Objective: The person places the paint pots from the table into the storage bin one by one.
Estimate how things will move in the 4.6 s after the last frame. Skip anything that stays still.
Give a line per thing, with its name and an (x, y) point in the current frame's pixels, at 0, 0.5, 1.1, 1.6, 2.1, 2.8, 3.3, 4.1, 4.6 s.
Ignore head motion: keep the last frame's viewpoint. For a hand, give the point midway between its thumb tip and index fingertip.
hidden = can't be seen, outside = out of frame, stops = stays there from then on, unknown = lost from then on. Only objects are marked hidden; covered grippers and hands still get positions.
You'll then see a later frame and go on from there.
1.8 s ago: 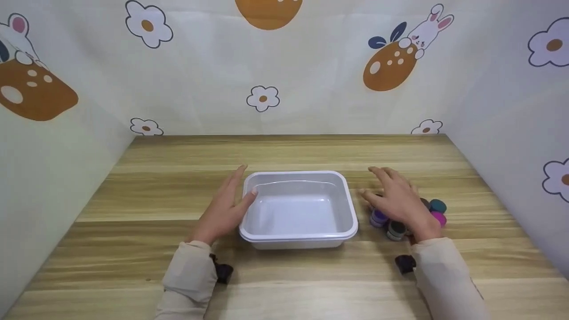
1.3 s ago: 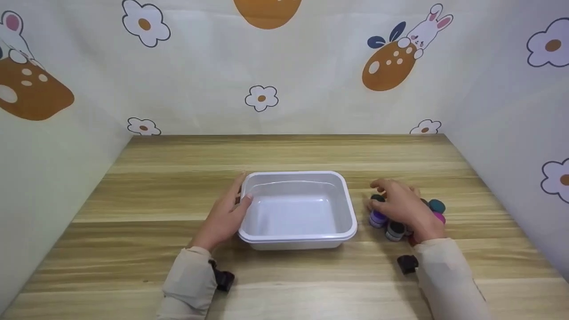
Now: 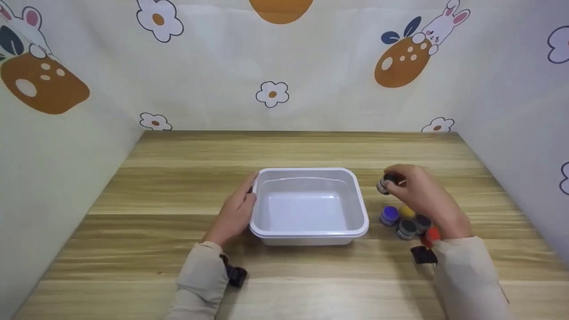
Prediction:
dark green paint pot: (386, 184) (328, 154) (277, 180) (272, 196) stops
right hand: (379, 182) (322, 156) (271, 183) (269, 200) (268, 202) (275, 173) (360, 149) (437, 191) (443, 205)

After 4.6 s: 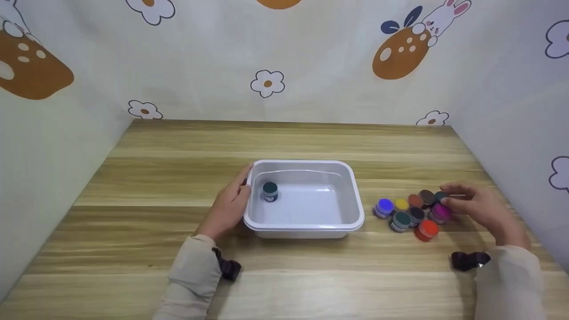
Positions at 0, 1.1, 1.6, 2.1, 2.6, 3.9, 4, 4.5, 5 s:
teal paint pot: (441, 197) (442, 197) (446, 194) (425, 161) (333, 140) (287, 190) stops
right hand: (437, 198) (436, 198) (440, 192) (423, 160) (329, 140) (282, 193) (281, 194) (280, 194) (290, 168)

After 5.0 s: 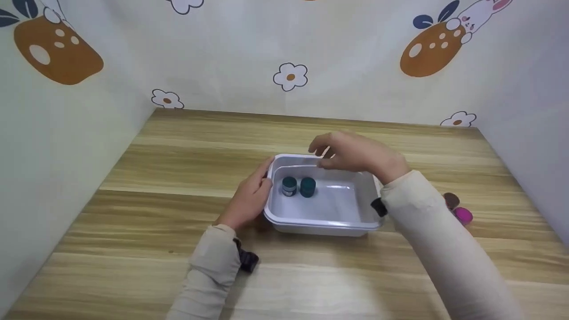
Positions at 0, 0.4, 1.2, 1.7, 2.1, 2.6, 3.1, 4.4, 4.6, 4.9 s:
dark brown paint pot: (451, 200) (451, 200) (451, 200) (450, 199) (452, 198) (453, 182) (400, 166) (329, 185) stops
right hand: (312, 163) (365, 146) (449, 191) (442, 201) (444, 200) (450, 180) (395, 166) (321, 190) stops

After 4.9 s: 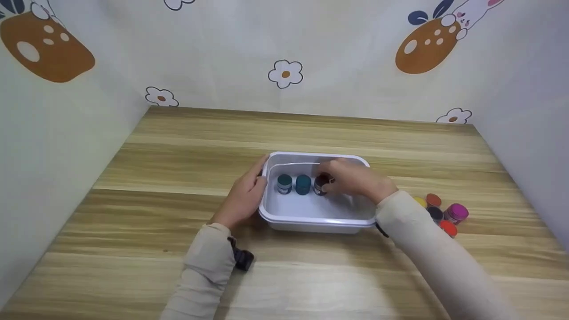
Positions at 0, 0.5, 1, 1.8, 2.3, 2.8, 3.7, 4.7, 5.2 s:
magenta paint pot: (455, 213) (455, 213) (455, 213) (456, 212) (455, 213) (461, 204) (381, 172) (343, 178) (339, 183)
right hand: (314, 190) (331, 172) (412, 161) (453, 212) (450, 214) (454, 207) (377, 177) (333, 185) (330, 186)

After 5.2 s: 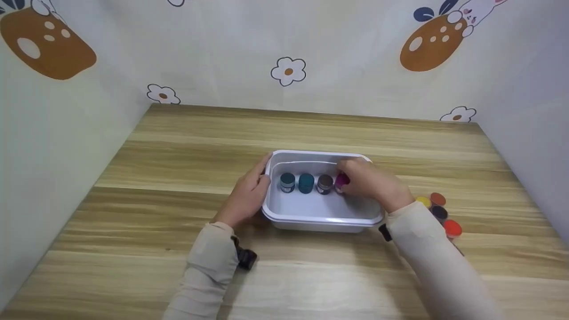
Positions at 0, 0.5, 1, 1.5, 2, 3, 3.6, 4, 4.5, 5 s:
rust orange paint pot: (437, 199) (437, 199) (437, 199) (437, 199) (437, 199) (438, 199) (440, 194) (420, 183) (357, 187) (305, 191)
right hand: (333, 185) (333, 188) (339, 171) (389, 164) (426, 191) (431, 200) (436, 193) (418, 181) (351, 189) (300, 196)

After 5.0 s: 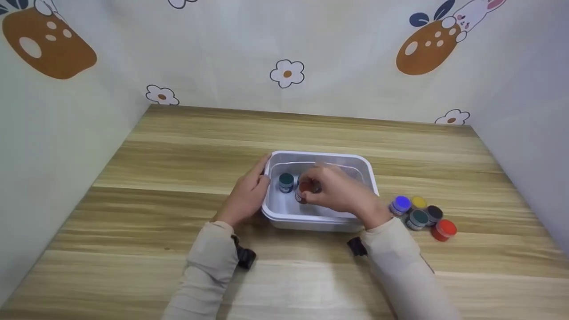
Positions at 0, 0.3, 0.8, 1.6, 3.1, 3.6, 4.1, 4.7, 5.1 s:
rust orange paint pot: (304, 191) (290, 193) (286, 197) stops
blue-violet paint pot: (400, 205) (400, 205) (400, 205) (400, 205) (400, 204) (399, 203) (400, 188) (340, 187) (317, 192)
right hand: (299, 196) (284, 197) (280, 200) (283, 196) (396, 206) (395, 203) (396, 190) (335, 190) (310, 195)

